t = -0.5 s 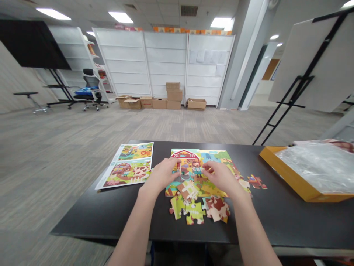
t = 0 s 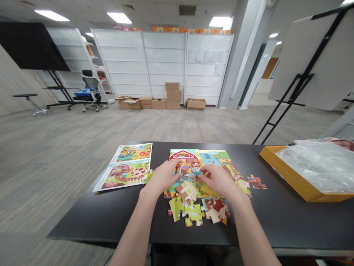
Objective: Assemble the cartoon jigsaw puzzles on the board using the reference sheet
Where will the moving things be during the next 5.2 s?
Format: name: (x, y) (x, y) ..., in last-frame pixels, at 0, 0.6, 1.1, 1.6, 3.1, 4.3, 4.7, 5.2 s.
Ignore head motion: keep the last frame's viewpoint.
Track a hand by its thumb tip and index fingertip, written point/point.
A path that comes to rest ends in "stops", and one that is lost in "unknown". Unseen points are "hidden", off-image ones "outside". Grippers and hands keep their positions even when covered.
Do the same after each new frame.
red barn door puzzle piece: (256, 182) (256, 182) (256, 182) (256, 182) (256, 182) (238, 173) (229, 169) (192, 170)
left hand: (179, 173)/(182, 161) (169, 170)/(171, 162) (170, 169)/(172, 163) (172, 169)/(176, 163) (171, 171)/(174, 165) (170, 171)/(174, 166) (180, 171)/(184, 165) (193, 182)/(196, 162)
right hand: (201, 174)/(200, 175) (202, 175)/(202, 176) (201, 175)/(201, 177) (201, 175)/(201, 176) (257, 185)/(255, 177) unknown

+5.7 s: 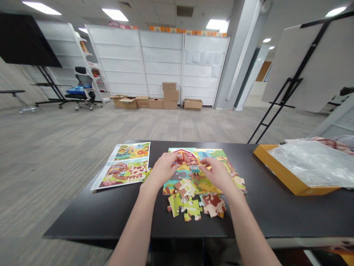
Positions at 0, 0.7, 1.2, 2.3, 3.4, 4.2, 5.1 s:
red barn door puzzle piece: (182, 159) (188, 163) stops
pink pig corner puzzle piece: hidden hidden hidden hidden (234, 177) (219, 165) (218, 166)
pile of loose puzzle pieces: (195, 202) (195, 202) (195, 202) (195, 202) (195, 202) (202, 204) (232, 205)
left hand: (177, 165)/(182, 159) (178, 168)/(185, 166) (179, 167)/(184, 167) (180, 168)/(183, 167) (172, 169)/(173, 169) (190, 219)/(195, 190) (228, 221)/(223, 202)
right hand: (200, 165)/(200, 165) (196, 175)/(196, 174) (196, 175)/(196, 175) (227, 175)/(229, 167) (233, 173)/(237, 174) (218, 162)/(221, 164) (217, 162)/(220, 165)

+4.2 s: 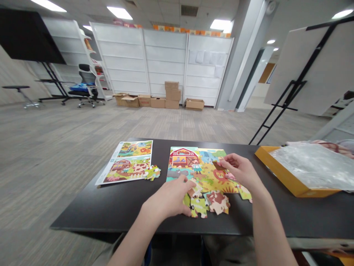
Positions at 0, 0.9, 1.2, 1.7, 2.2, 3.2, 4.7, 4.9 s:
pink pig corner puzzle piece: (221, 165) (220, 166) (212, 168) (186, 177) (173, 183) stops
pink pig edge puzzle piece: hidden hidden hidden hidden hidden hidden (197, 182) (186, 187)
pile of loose puzzle pieces: (204, 202) (234, 203) stops
left hand: (191, 216)/(196, 188) (228, 219)/(224, 200) (212, 190)/(210, 180) (181, 186)/(186, 171) (170, 191)/(173, 177) (170, 190)/(175, 179) (174, 193)/(178, 179) (176, 194)/(181, 180)
right hand: (220, 161)/(222, 163) (219, 162)/(222, 164) (213, 163)/(215, 167) (199, 171)/(200, 170) (211, 170)/(211, 169) (241, 175)/(244, 173) (201, 175)/(202, 176) (191, 181)/(191, 182)

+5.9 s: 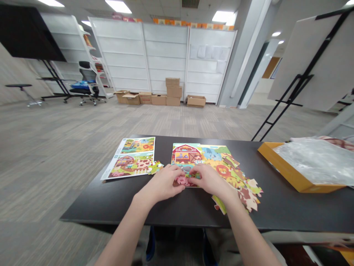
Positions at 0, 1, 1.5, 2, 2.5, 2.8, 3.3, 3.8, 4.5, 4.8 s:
pile of loose puzzle pieces: (241, 192) (241, 192) (243, 203) (238, 201) (240, 198) (240, 198) (252, 202) (268, 201) (278, 194) (280, 191)
white fence puzzle piece: hidden hidden (227, 189) (226, 186) (235, 174) (244, 171) (252, 169) (256, 169) (266, 166) (266, 164)
left hand: (183, 185)/(184, 182) (185, 185)/(186, 175) (226, 208)/(225, 187) (223, 208)/(225, 184) (223, 213)/(224, 182) (225, 214)/(224, 188) (244, 218)/(239, 197) (267, 211)/(259, 197) (276, 190)/(272, 183) (280, 193)/(270, 187)
right hand: (188, 179)/(190, 178) (240, 174)/(242, 171) (236, 190)/(235, 182) (229, 198)/(231, 187) (237, 175)/(236, 172) (248, 170)/(244, 162) (252, 167)/(250, 159) (256, 167)/(254, 159) (269, 166)/(268, 158) (270, 165)/(270, 159)

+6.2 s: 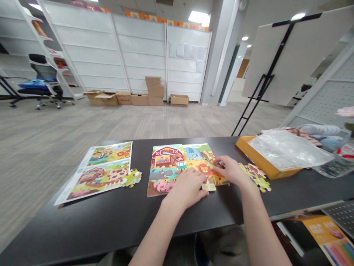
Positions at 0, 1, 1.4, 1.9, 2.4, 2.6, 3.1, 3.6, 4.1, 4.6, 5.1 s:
white fence puzzle piece: (209, 185) (228, 178) (228, 178) (224, 182) stops
left hand: (207, 194)/(205, 185) (222, 184)/(220, 181) (222, 184)/(221, 181) (169, 155)/(168, 153) (155, 162)/(152, 164) (155, 162)/(152, 164) (153, 162)/(150, 166) (150, 163)/(151, 166) (146, 164)/(150, 165) (147, 164)/(150, 164) (149, 164)/(151, 164)
right hand: (213, 167)/(214, 164) (225, 164)/(222, 168) (224, 165)/(223, 168) (222, 165)/(223, 168) (220, 162)/(220, 164) (218, 162)/(219, 164) (216, 163)/(219, 169) (213, 161)/(212, 163) (192, 166)/(186, 158) (191, 166)/(185, 159) (190, 167)/(185, 162)

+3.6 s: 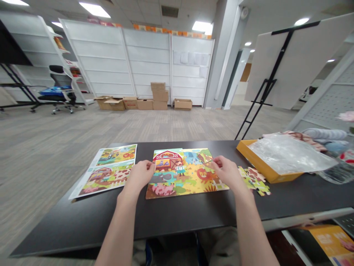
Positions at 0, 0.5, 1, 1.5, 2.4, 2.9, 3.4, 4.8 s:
right hand: (212, 163)/(211, 165) (192, 168)/(187, 160) (191, 168)/(186, 162) (190, 169)/(186, 164) (189, 169)/(186, 164) (195, 166)/(192, 161) (250, 169)/(251, 170) (256, 185)/(261, 179)

